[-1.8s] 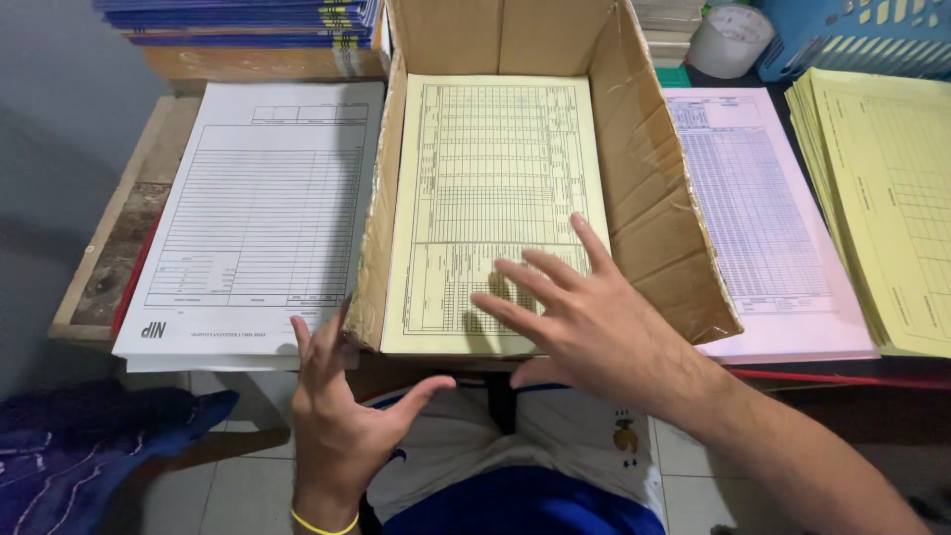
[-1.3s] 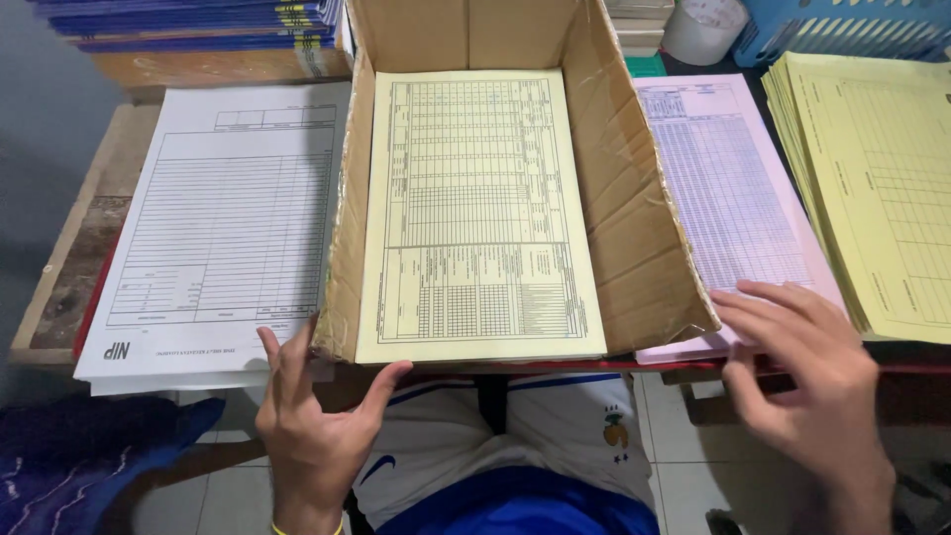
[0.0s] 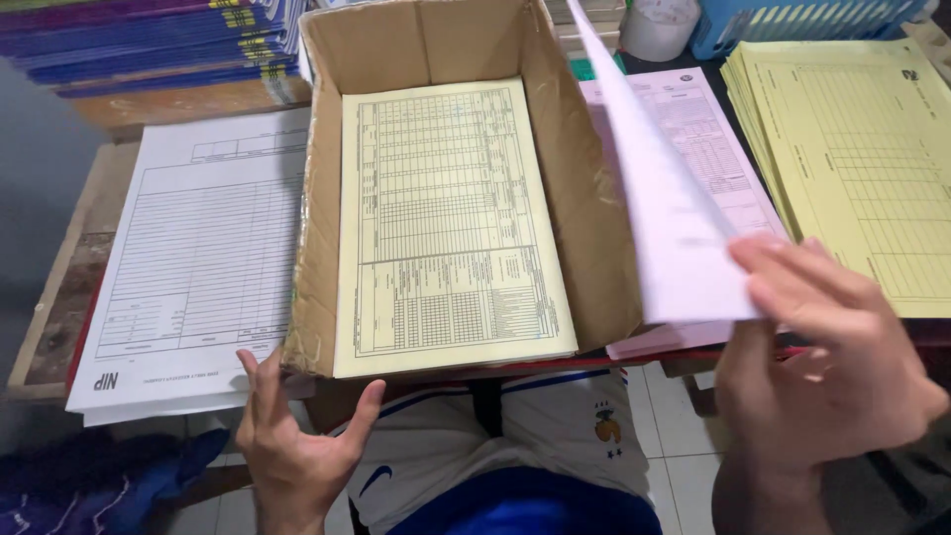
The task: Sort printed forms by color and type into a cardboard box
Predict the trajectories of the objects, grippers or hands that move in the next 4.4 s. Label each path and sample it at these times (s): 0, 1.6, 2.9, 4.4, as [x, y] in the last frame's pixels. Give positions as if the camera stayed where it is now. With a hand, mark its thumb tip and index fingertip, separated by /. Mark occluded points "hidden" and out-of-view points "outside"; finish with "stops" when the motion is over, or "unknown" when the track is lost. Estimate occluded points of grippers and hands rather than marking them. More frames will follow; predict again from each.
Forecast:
pink form with dense number table: [669, 193] [423, 219] stops
white NIP lined form: [205, 253] [205, 253] [180, 362] [396, 252]
left hand: [375, 390]/[279, 344] [371, 380]/[267, 342] [266, 477]/[190, 514] [455, 477]/[448, 400]
right hand: [761, 278]/[753, 291] [459, 385]/[442, 304] [516, 465]/[496, 357] [510, 413]/[500, 363]

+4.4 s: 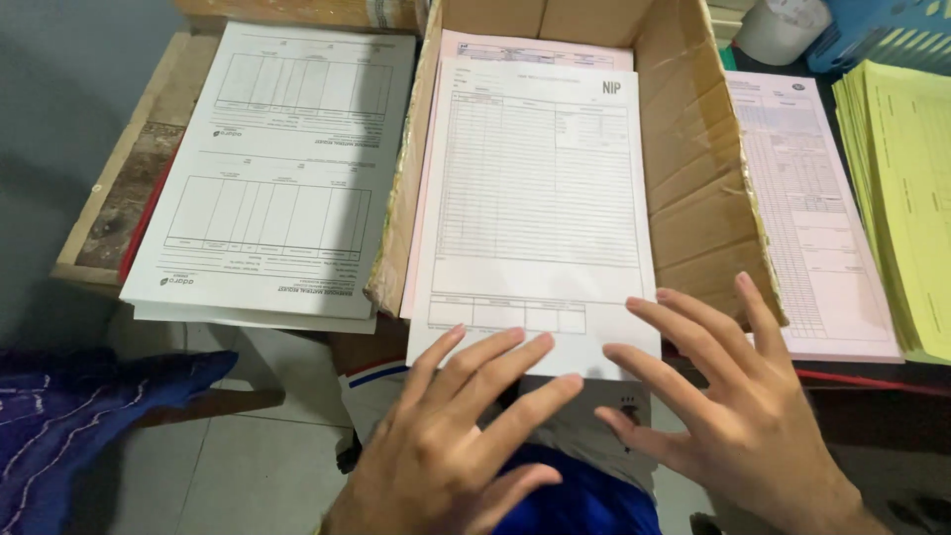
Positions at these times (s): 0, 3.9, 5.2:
white NIP lined form: [535, 205] [705, 154] [705, 154]
yellow table form with black logo: [911, 201] [813, 291] [553, 219]
left hand: [560, 449]/[571, 370] [464, 332]/[382, 308] [464, 363]/[397, 280]
right hand: [604, 395]/[614, 343] [751, 412]/[746, 398] [568, 398]/[543, 281]

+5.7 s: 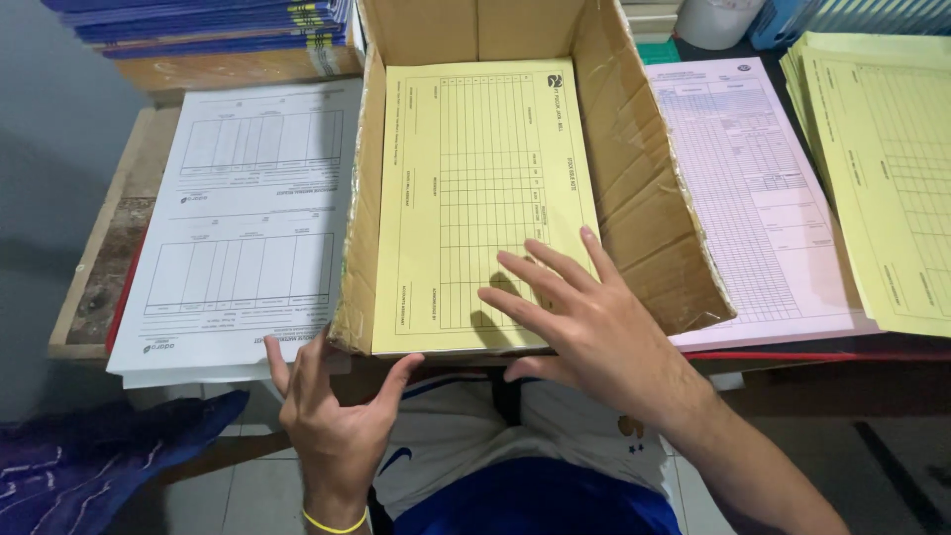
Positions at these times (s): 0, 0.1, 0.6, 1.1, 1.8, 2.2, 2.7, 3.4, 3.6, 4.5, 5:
pink checklist form with oval logo: [746, 193] [746, 193] [746, 193] [740, 212] [759, 253] [703, 235] [515, 240] [488, 206] stops
white warehouse material request form: [245, 215] [245, 215] [245, 215] [245, 215] [245, 215] [245, 215] [245, 215] [245, 215] [245, 215] [245, 215] [216, 262]
left hand: [422, 363]/[336, 327] [421, 360]/[338, 329] [418, 359]/[343, 344] [422, 358]/[352, 357] [422, 359]/[348, 341] [427, 362]/[355, 338] [422, 371]/[355, 315] [428, 378]/[343, 315] [438, 373]/[339, 312] [273, 351]/[207, 306] [121, 393]/[69, 371]
right hand: [506, 375]/[484, 295] [512, 381]/[508, 314] [717, 360]/[720, 315] [767, 340]/[768, 336] [844, 297]/[865, 277] [755, 341]/[725, 320] [447, 410]/[418, 385] [505, 401]/[471, 289] [516, 370]/[494, 265] [646, 308]/[661, 321] [643, 300]/[662, 297]

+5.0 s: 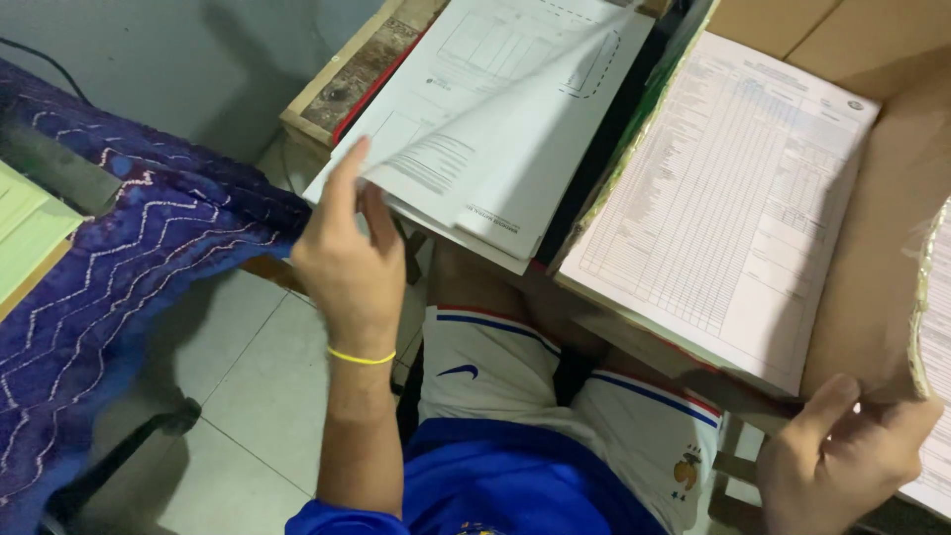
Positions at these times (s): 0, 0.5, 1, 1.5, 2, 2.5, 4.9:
white warehouse material request form: [475, 119] [502, 283] [655, 380] [799, 302] [731, 270] [743, 204] [743, 204]
left hand: [371, 189]/[362, 147] [604, 402]/[548, 325] [724, 495]/[722, 375] [647, 407]/[667, 405] [712, 364]/[726, 367] [664, 342]/[648, 311] [558, 304]/[522, 239]
right hand: [859, 378]/[876, 386] [662, 458]/[767, 428] [835, 426]/[842, 412] outside [922, 454]/outside [766, 403]/outside outside

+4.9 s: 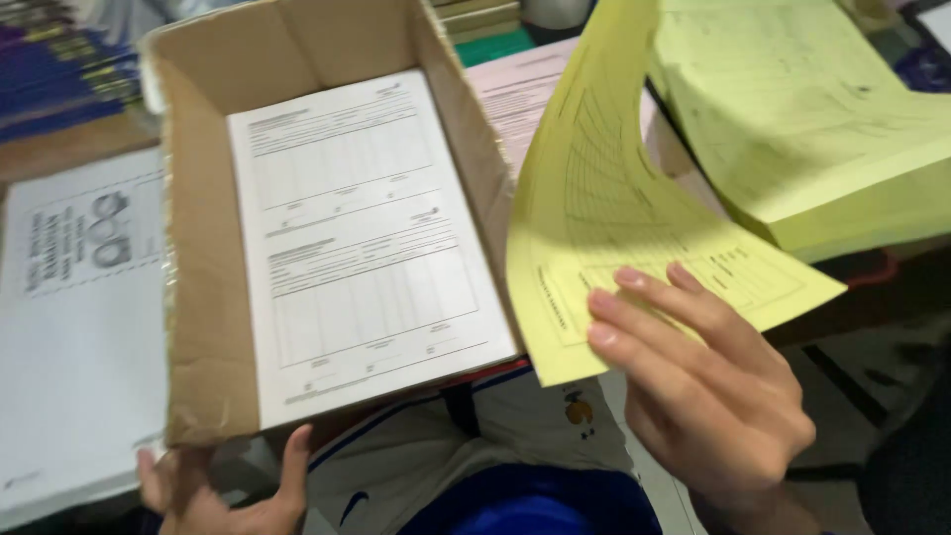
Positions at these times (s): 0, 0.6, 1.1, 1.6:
yellow table form with black logo: [617, 208] [293, 265] [331, 292] [319, 240]
left hand: [304, 428]/[202, 419] [292, 443]/[201, 422] [313, 449]/[193, 410] [324, 433]/[182, 414]
right hand: [609, 336]/[589, 328] [271, 488]/[248, 461] [429, 454]/[324, 352] [419, 404]/[344, 323]

